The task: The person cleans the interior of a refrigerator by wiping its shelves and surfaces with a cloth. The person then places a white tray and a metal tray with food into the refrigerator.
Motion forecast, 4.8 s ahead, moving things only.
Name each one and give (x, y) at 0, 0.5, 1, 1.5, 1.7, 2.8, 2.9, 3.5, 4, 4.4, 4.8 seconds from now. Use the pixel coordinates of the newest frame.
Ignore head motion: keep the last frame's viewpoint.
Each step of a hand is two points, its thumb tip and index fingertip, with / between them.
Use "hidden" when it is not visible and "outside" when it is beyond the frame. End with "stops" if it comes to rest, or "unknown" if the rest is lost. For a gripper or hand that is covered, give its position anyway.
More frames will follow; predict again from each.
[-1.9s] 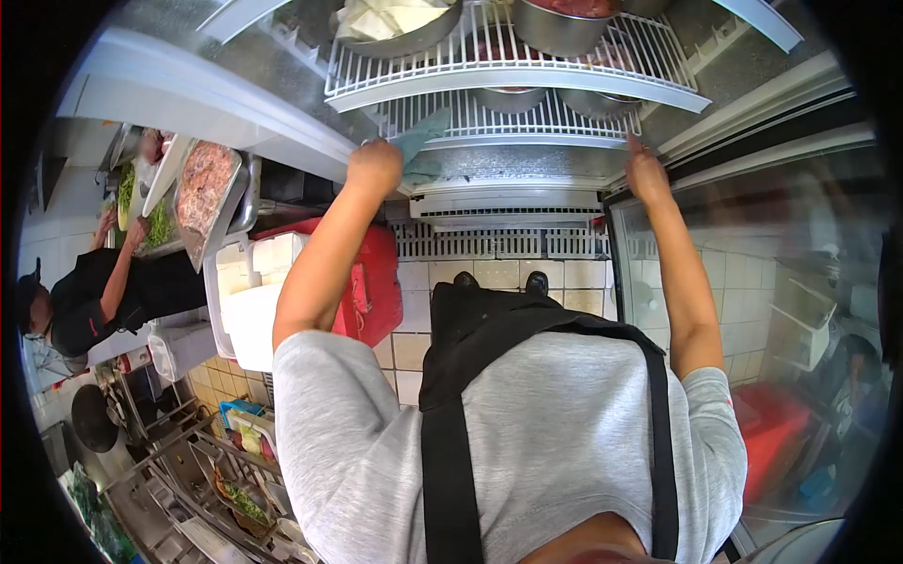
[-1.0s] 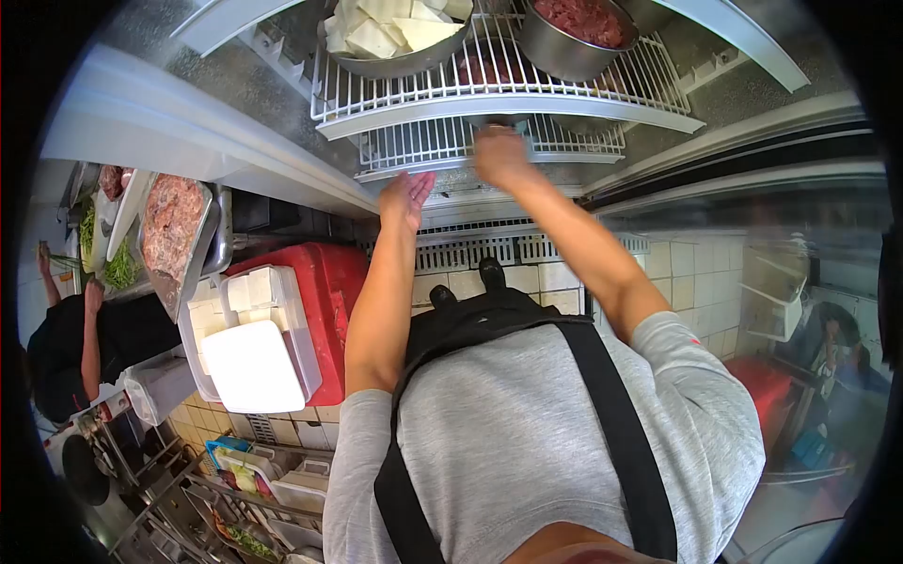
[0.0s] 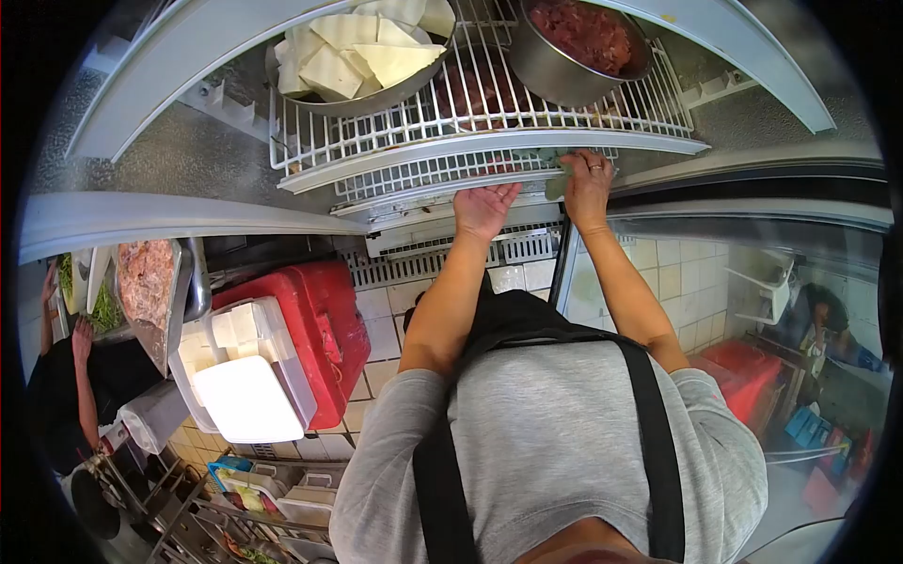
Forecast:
green cleaning cloth: (556, 172) (558, 173) (555, 172) (363, 191) (333, 205) (523, 190) (526, 189) (500, 182) (467, 215) (499, 263) (796, 69)
left hand: (468, 175)/(491, 164) (474, 171)/(495, 167) (461, 188)/(471, 185) (335, 226)/(352, 210) (329, 223)/(351, 204) (332, 226)/(355, 208) (344, 227)/(367, 211) (424, 267)/(435, 264) (424, 258)/(439, 253) (478, 308)/(511, 266) (370, 322)/(378, 296)
right hand: (578, 178)/(567, 161) (577, 178)/(565, 160) (574, 171)/(564, 157) (369, 201)/(361, 186) (340, 213)/(328, 196) (520, 175)/(514, 166) (511, 185)/(503, 172) (507, 174)/(494, 152) (486, 220)/(463, 195) (538, 279)/(537, 260) (761, 100)/(793, 89)

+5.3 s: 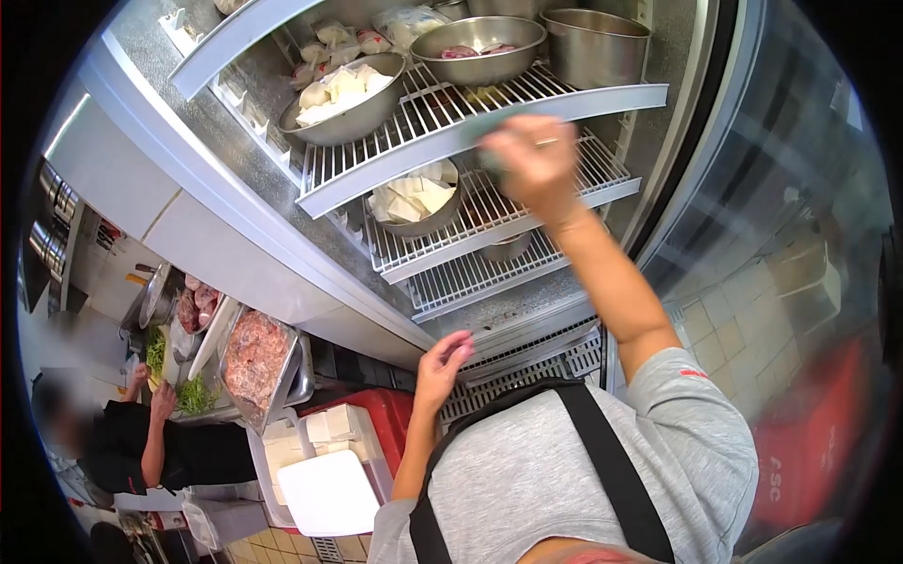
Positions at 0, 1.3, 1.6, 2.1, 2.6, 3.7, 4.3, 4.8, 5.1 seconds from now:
green cleaning cloth: (488, 138) outside outside outside (313, 260) (473, 321) (542, 291) (455, 303) (459, 336)
left hand: (464, 349)/(466, 335) (418, 391)/(417, 381) (427, 372)/(426, 363) (433, 388)/(431, 379) (448, 402)/(445, 392) (526, 445)/(524, 442) unknown
right hand: (505, 149)/(499, 142) outside outside outside (337, 276)/(317, 288) (487, 328)/(477, 319) (529, 284)/(533, 269) (463, 321)/(448, 318) (458, 326)/(448, 330)

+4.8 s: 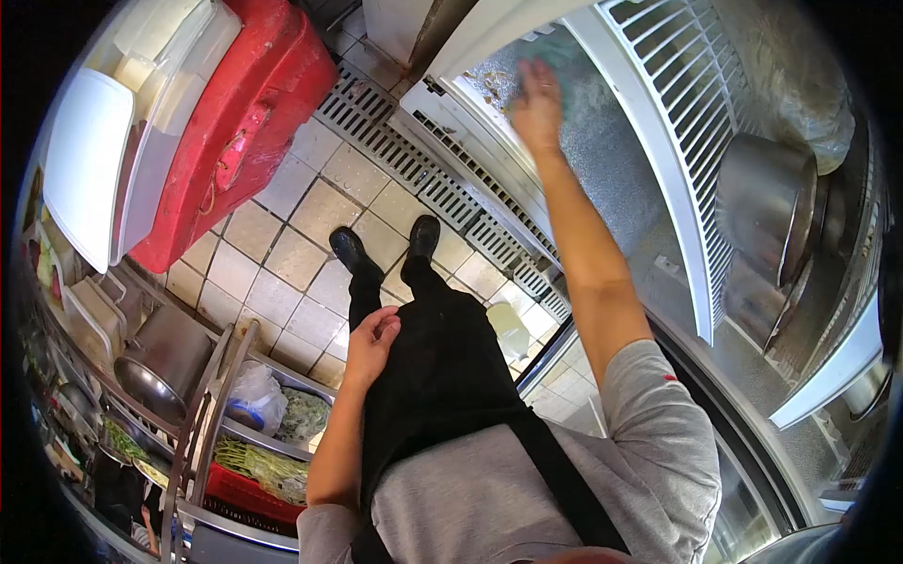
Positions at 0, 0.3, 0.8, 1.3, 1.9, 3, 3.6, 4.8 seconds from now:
green cleaning cloth: (559, 73) (501, 102) (481, 87) (479, 109) (483, 119) (398, 192) (440, 152) (509, 170)
left hand: (396, 324)/(394, 311) (396, 323)/(395, 308) (379, 320)/(380, 305) (369, 315)/(370, 300) (374, 326)/(375, 308) (364, 226)/(382, 214) (445, 160)/(420, 150) (482, 170)/(477, 163)
right hand: (525, 94)/(523, 65) (522, 95)/(503, 76) (496, 104)/(495, 75) (491, 80)/(506, 55) (495, 84)/(499, 67) (418, 194)/(416, 166) (460, 92)/(472, 84) (517, 110)/(506, 98)

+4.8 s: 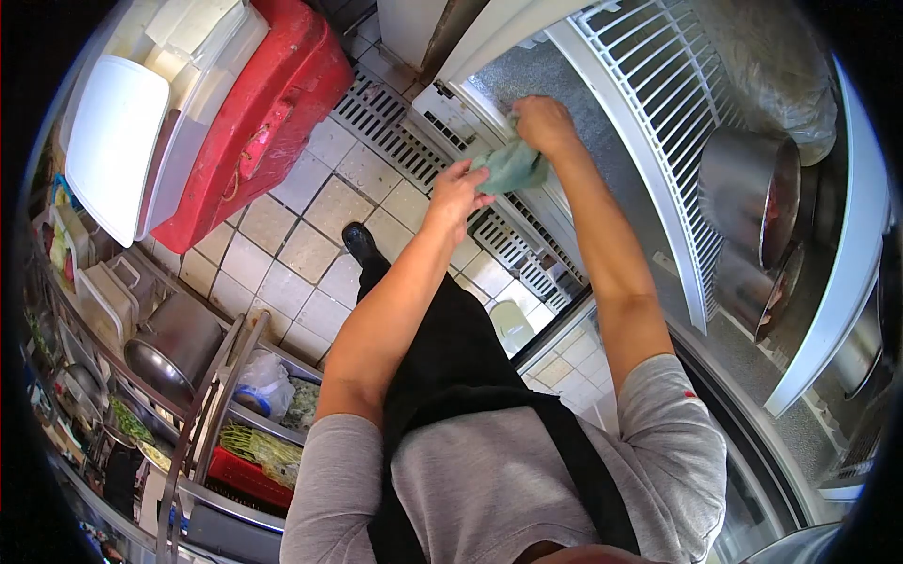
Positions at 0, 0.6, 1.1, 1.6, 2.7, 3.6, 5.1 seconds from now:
green cleaning cloth: (509, 165) (566, 260) (586, 270) (432, 96) (537, 196) outside (458, 52)
left hand: (484, 164)/(480, 158) (544, 256)/(539, 248) (528, 284)/(526, 272) (355, 301)/(357, 293) (304, 310)/(308, 301) (322, 281)/(327, 272) (465, 77)/(443, 38)
right hand: (518, 112)/(508, 101) (584, 232)/(586, 221) (576, 272)/(584, 268) (425, 107)/(439, 98) (522, 190)/(545, 190) (447, 64)/(418, 23) (517, 272)/(515, 266)

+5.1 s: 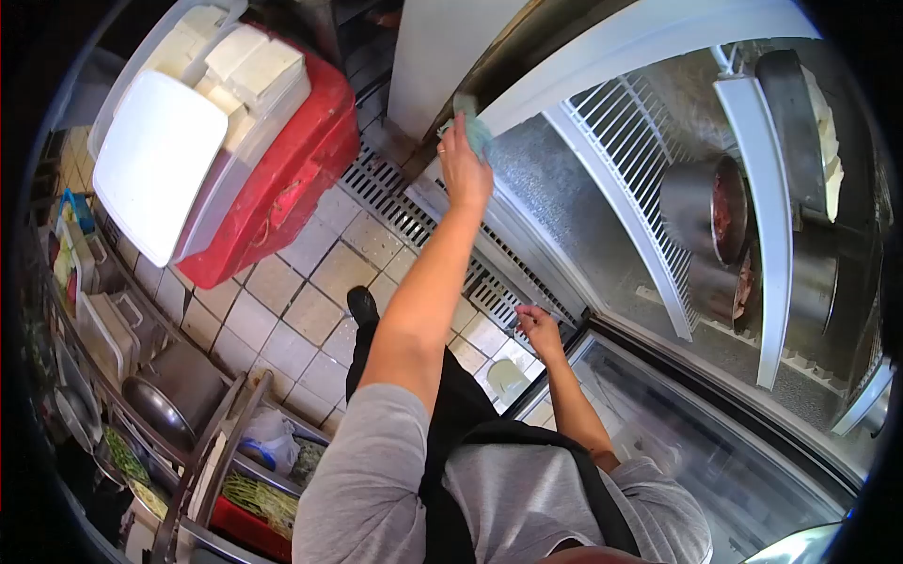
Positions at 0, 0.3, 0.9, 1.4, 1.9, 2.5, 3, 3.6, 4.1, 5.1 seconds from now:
green cleaning cloth: (471, 127) (365, 203) (415, 196) (482, 283) (468, 239) (484, 268) (485, 322) (283, 325) (319, 342) (445, 379)
white plastic tray: (158, 162) (158, 162) (158, 162) (158, 162) (158, 162) (158, 162) (158, 162) (158, 162) (158, 162) (186, 272)
left hand: (477, 147)/(460, 116) (374, 213)/(356, 205) (429, 212)/(422, 198) (477, 285)/(478, 276) (488, 247)/(468, 235) (500, 286)/(497, 273) (482, 328)/(482, 319) (304, 341)/(296, 341) (207, 311)/(198, 300) (103, 305)/(114, 280)
right hand: (520, 314)/(517, 310) (513, 349)/(511, 345) (520, 402)/(518, 397) (527, 405)/(525, 400) (539, 411)/(535, 405) (548, 419)/(543, 412) (547, 420)/(544, 413) (495, 392)/(493, 378) (331, 354)/(331, 330) (459, 391)/(477, 379)

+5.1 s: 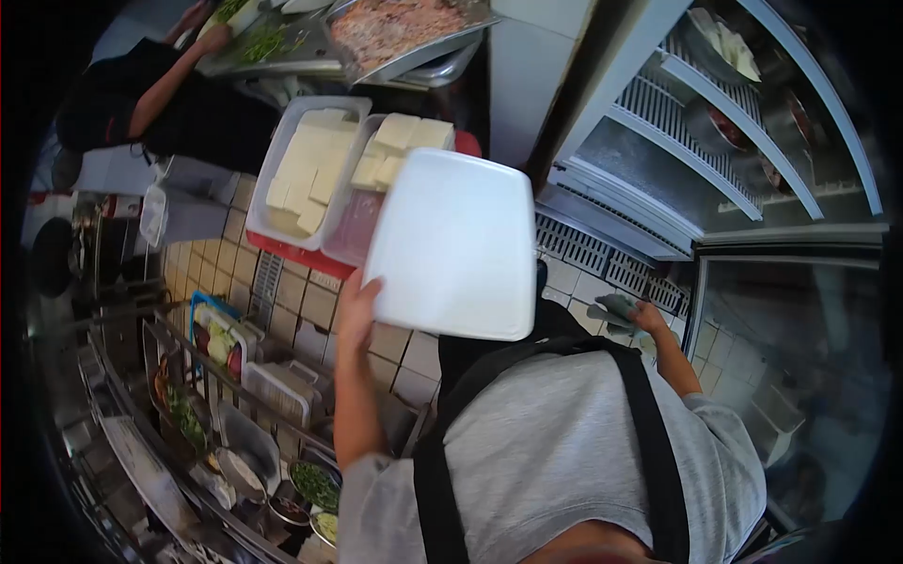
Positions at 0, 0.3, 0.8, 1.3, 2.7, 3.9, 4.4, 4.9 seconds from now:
green cleaning cloth: (615, 313) (619, 335) (661, 348) (642, 335) (640, 329) (665, 338) (655, 343) (646, 347)
white plastic tray: (454, 245) (508, 217) (545, 238) (641, 170) (617, 156) stops
metal tray of plastic-wrapped meat: (405, 31) (405, 31) (405, 31) (405, 31) (410, 20) (693, 224) (696, 185) (696, 190)
left hand: (379, 282)/(382, 268) (461, 198)/(462, 195) (491, 226)/(491, 221) (596, 178)/(594, 173) (372, 70)/(369, 67) (647, 230)/(648, 214) (665, 176)/(660, 170) (667, 203)/(660, 192)
right hand: (628, 315)/(636, 307) (644, 337)/(651, 335) (671, 353)/(671, 353) (663, 353)/(664, 355) (667, 344)/(666, 351) (671, 360)/(671, 365) (639, 412)/(637, 419) (652, 372)/(652, 375)

